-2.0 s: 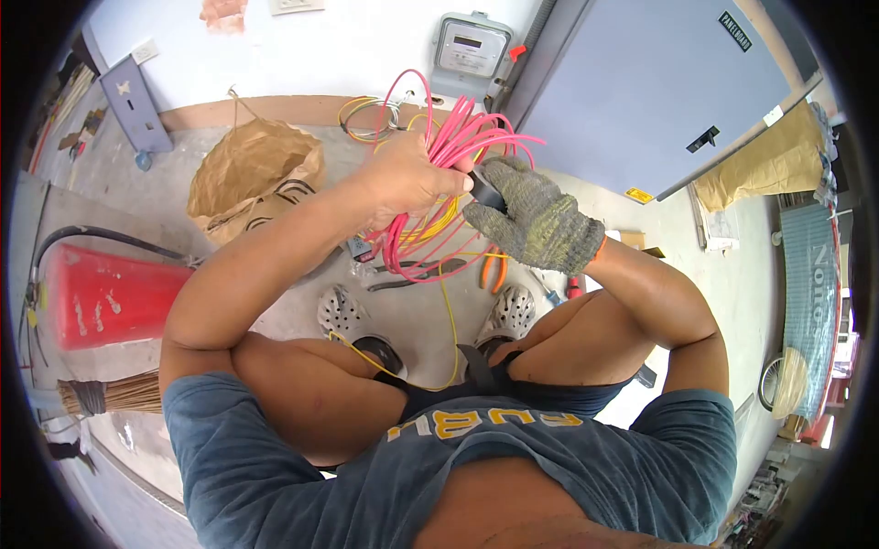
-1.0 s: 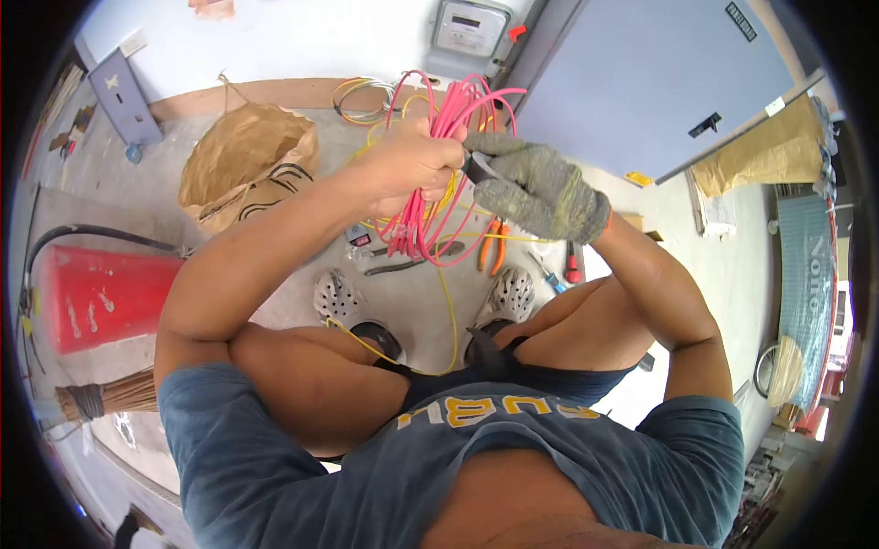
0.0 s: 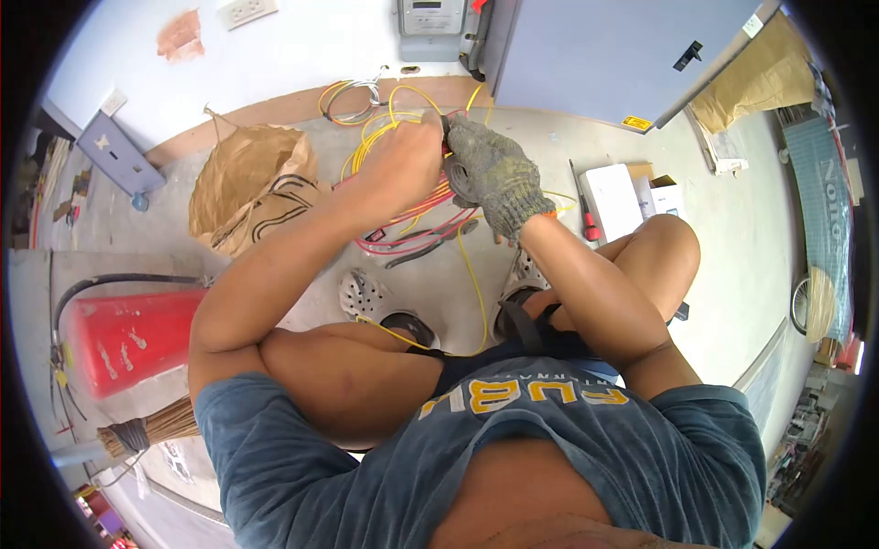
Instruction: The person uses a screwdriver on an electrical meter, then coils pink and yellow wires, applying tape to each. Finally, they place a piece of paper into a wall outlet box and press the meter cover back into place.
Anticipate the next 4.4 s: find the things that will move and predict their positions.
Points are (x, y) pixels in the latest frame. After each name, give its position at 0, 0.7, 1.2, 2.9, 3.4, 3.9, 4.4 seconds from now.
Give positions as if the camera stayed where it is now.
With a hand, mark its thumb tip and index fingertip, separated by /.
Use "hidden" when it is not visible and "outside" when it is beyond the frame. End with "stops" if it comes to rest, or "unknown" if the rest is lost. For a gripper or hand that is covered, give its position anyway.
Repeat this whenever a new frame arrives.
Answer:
pink wire coil: (412, 220) (453, 161) (509, 139) hidden (386, 36) (395, 65) (470, 125)
black electrical tape roll: (448, 133) (450, 163) (468, 56) hidden hidden (535, 58) (485, 104)
left hand: (433, 157)/(433, 139) (437, 118)/(440, 101) (479, 127)/(483, 94) unknown
right hand: (457, 160)/(446, 135) (450, 155)/(452, 162) (471, 89)/(470, 55) unknown

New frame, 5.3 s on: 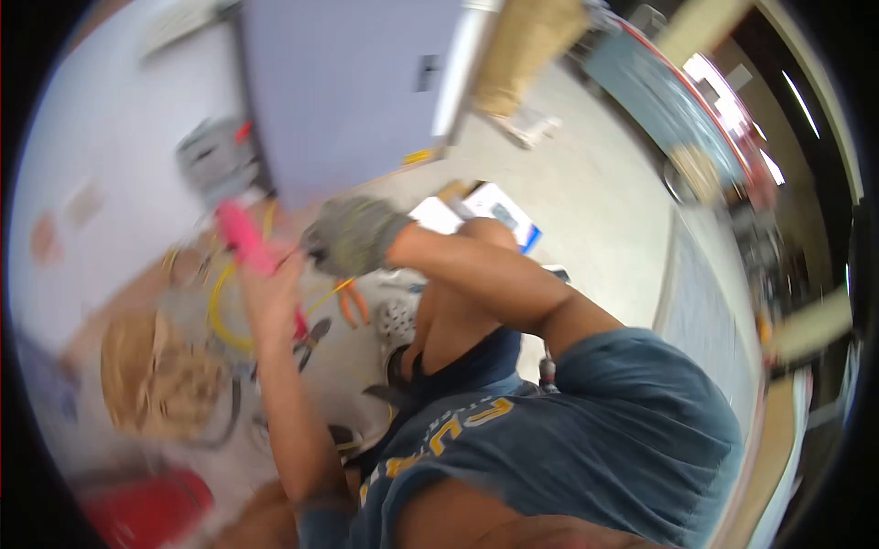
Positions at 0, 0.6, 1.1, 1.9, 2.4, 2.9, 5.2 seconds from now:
pink wire coil: (258, 264) (273, 263) (270, 281) (279, 265) (282, 295) (297, 243) (253, 221)
black electrical tape roll: (313, 247) (304, 258) (338, 275) (309, 274) (327, 284) (323, 282) hidden
left hand: (296, 251)/(288, 251) (285, 261)/(281, 248) (300, 275)/(290, 285) (325, 266)/(320, 278) (322, 280)/(308, 260) (299, 266)/(291, 248) (204, 150)/(167, 145)
right hand: (324, 263)/(327, 250) (319, 279)/(325, 267) (327, 259)/(315, 259) (323, 262)/(309, 251) (329, 267)/(320, 256) (318, 251)/(321, 253) (328, 116)/(358, 107)

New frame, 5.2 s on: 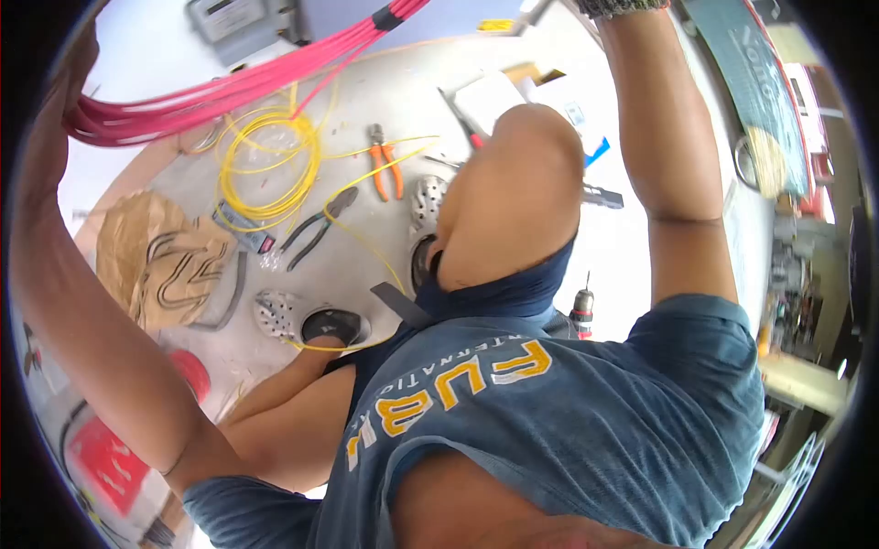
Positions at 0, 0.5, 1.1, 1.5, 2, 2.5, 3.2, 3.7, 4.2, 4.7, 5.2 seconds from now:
pink wire coil: (261, 75) (505, 71) (447, 124) stops
black electrical tape roll: hidden (573, 44) (495, 119) (473, 138) (445, 162) hidden hidden hidden hidden hidden hidden
yellow wire coil: (269, 165) (269, 165) (267, 160) (271, 166) (273, 170) (268, 178) (219, 220) (161, 233) (86, 157) (79, 136) (97, 89)
clear plastic wrapper: (265, 153) (265, 153) (265, 153) (265, 153) (265, 153) (265, 153) (253, 254) (257, 277) (233, 271) (245, 262) (245, 262)
right hand: outside (557, 57)/(570, 64) (509, 157)/(512, 155) (508, 165)/(512, 161) (482, 60)/(490, 52) (334, 133)/(324, 97) (227, 124)/(238, 129) (186, 71)/(192, 64) (253, 352)/(243, 330) unknown

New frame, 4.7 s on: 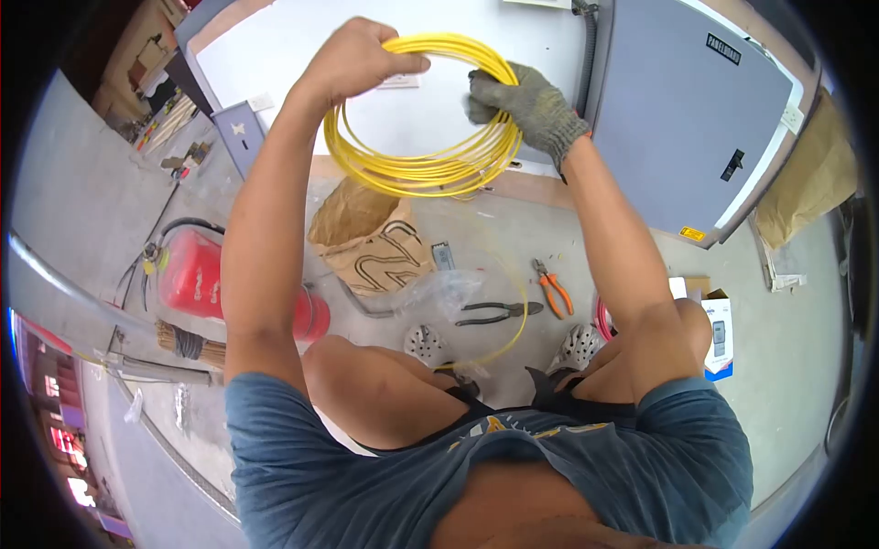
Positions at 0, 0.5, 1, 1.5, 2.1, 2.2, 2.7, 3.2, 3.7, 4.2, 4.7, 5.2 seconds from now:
yellow wire coil: (423, 115) (455, 104) (453, 170) (412, 150) (374, 132) (358, 123) (345, 200) (443, 159) (386, 182) (407, 158) (398, 173) (393, 196)
left hand: (417, 64)/(394, 66) (397, 74)/(376, 90) (468, 144)/(459, 86) unknown
right hand: (473, 85)/(483, 78) (503, 59)/(503, 70) (455, 116)/(456, 106) unknown

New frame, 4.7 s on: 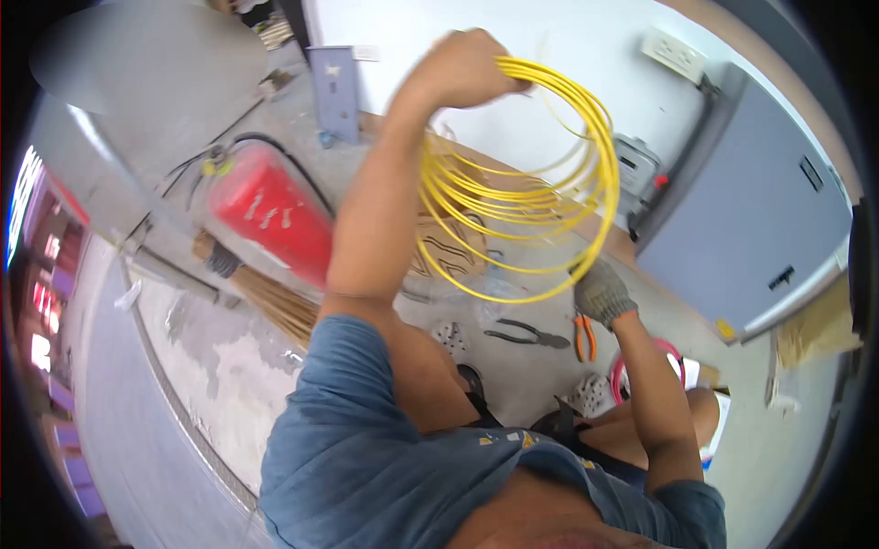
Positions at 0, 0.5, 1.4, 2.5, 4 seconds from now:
yellow wire coil: (518, 176) (506, 196) (536, 224) (541, 230) (577, 254)
left hand: (526, 85)/(498, 76) (505, 79)/(491, 68) (583, 179)/(578, 164) (574, 163)/(559, 149) (556, 286)/(560, 296)
right hand: (570, 289)/(566, 265) (586, 281)/(586, 268) (671, 224)/(676, 199) (633, 234)/(641, 191) (592, 247)/(586, 252)

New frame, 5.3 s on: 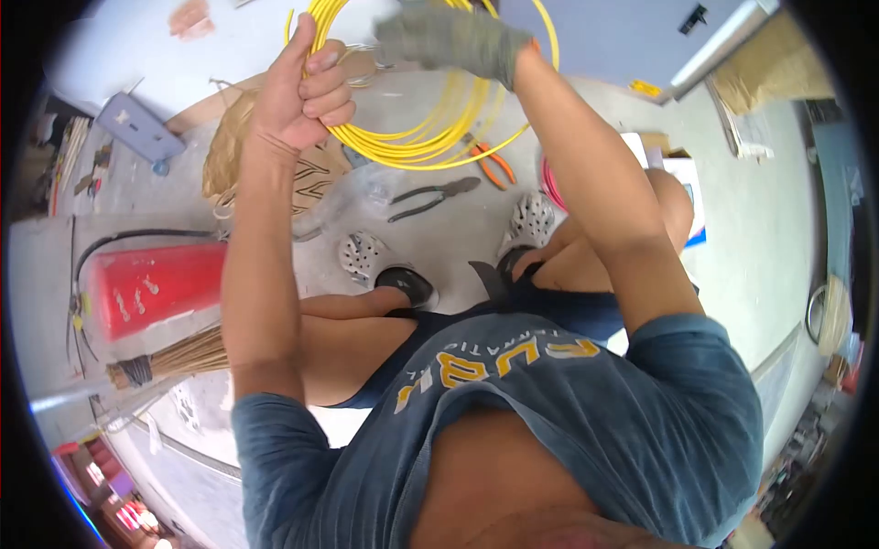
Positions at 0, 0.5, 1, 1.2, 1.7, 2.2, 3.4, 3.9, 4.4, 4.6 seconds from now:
black electrical tape roll: (568, 194) (568, 194) (568, 194) (568, 194) (568, 194) hidden (402, 83) (403, 101) (392, 56) (400, 77)
yellow wire coil: (412, 80) (362, 147) (333, 124) (363, 99) (373, 88) (354, 111) (349, 79) (387, 111) (353, 105) (340, 109)
left hand: (307, 19)/(313, 67) (374, 36)/(345, 94) (324, 12)/(320, 53) (312, 6)/(327, 40) (324, 12)/(332, 36) (347, 47)/(336, 69) (376, 83)/(370, 77) (381, 93)/(374, 100) (376, 75)/(370, 86) (385, 96)/(372, 99)
right hand: (397, 20)/(391, 7) (379, 135)/(363, 122) (437, 161)/(435, 150) (453, 224)/(451, 207) (621, 98)/(623, 73) (582, 175)/(582, 172) (396, 111)/(391, 83) (404, 118)/(394, 103) (386, 72)/(381, 65) (373, 55)/(378, 66)

